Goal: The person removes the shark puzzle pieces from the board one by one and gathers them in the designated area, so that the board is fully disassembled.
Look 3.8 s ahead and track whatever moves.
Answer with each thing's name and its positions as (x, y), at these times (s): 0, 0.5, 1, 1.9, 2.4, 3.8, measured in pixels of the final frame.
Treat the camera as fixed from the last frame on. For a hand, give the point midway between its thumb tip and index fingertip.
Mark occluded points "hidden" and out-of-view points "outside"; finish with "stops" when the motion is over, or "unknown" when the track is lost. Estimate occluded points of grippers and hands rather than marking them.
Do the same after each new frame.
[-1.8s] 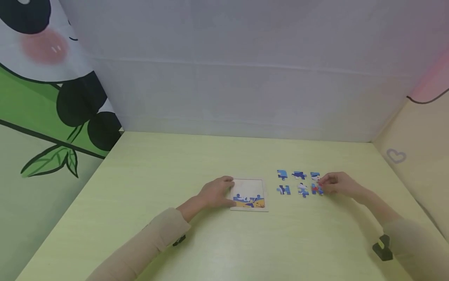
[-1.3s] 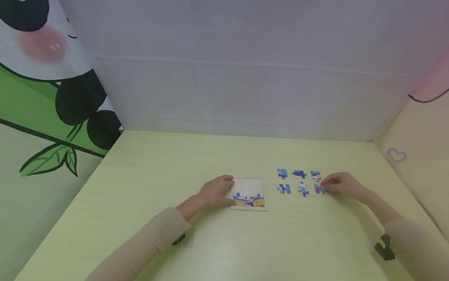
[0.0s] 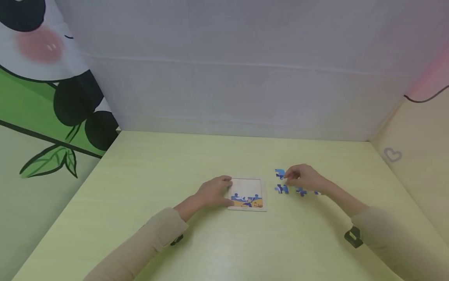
puzzle piece with yellow fish: (257, 202) (258, 201) (259, 202) (259, 202) (274, 197) (289, 204)
right hand: (279, 181) (254, 195) (252, 199) (254, 198) (270, 193) (282, 199)

